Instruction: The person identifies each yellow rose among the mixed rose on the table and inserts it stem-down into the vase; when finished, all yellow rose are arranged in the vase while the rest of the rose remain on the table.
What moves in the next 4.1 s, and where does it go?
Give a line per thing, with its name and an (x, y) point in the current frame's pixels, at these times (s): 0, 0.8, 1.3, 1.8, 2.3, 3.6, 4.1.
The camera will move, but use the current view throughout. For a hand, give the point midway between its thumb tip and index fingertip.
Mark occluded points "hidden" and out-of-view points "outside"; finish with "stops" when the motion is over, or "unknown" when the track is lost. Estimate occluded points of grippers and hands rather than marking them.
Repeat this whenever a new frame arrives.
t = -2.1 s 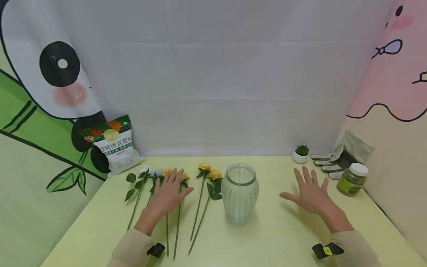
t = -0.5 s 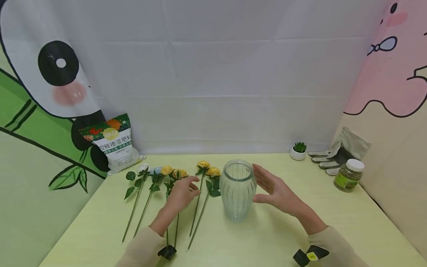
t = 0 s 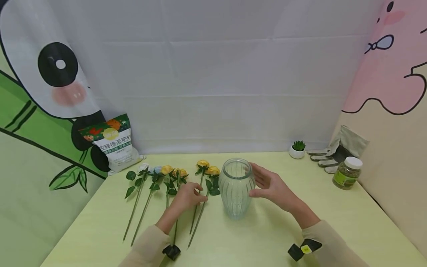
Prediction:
yellow rose with leaves: (206, 197) (204, 191) (200, 176) (195, 162) (178, 151) (192, 141) (200, 144)
left hand: (200, 194) (199, 193) (195, 179) (193, 171) (177, 155) (189, 141) (194, 143)

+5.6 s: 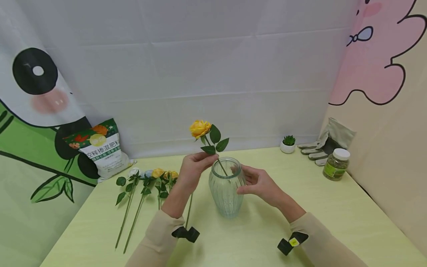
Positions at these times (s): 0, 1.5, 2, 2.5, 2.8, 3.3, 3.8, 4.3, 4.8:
yellow rose with leaves: (216, 156) (225, 164) stops
yellow rose with bare stem: (191, 200) (191, 200) (191, 200) (191, 200) (192, 192) (196, 194) (197, 182) (176, 160) (156, 155)
left hand: (212, 155) (188, 161) (189, 169) (186, 174) (188, 176) (194, 174) (187, 160) (159, 147) (133, 142)

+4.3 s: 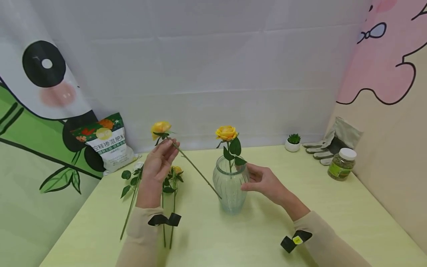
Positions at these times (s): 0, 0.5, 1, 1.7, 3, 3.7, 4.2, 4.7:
yellow rose with bare stem: (185, 156) (165, 149) (173, 142) (196, 145) (216, 157) (222, 162) stops
left hand: (164, 142) (139, 137) (144, 133) (173, 136) (200, 146) (209, 151) (213, 152) (214, 153)

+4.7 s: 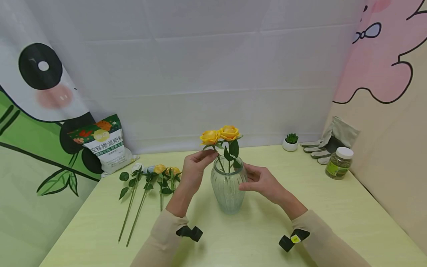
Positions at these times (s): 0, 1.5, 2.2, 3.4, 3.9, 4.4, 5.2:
yellow rose with leaves: (161, 197) (161, 197) (161, 199) (178, 191) (179, 179) (179, 170) (177, 164)
left hand: (211, 153) (171, 166) (163, 176) (170, 168) (166, 158) (162, 149) (158, 145)

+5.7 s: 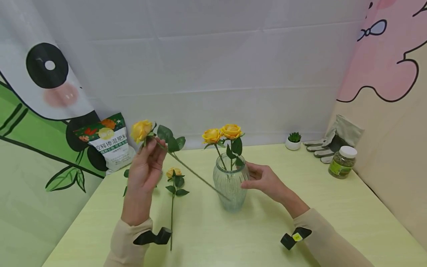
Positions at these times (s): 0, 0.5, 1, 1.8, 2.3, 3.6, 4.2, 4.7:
yellow rose with leaves: (176, 157) (165, 145) (172, 144) (191, 144) (197, 145) (217, 157) (220, 159) (221, 161)
left hand: (149, 141) (135, 136) (142, 134) (165, 131) (173, 133) (197, 140) (203, 143) (207, 147)

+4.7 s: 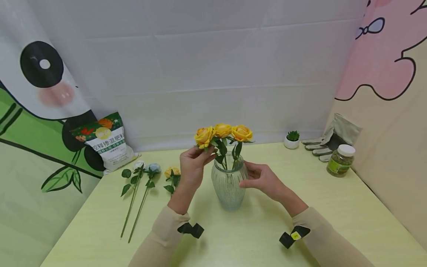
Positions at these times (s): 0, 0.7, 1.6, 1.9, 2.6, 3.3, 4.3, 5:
yellow rose with leaves: (173, 188) (173, 188) (173, 188) (173, 188) (173, 188) (170, 202) (169, 193) (169, 184)
left hand: (205, 146) (210, 148) (200, 149) (192, 156) (164, 169) (163, 176) (159, 169) (159, 161)

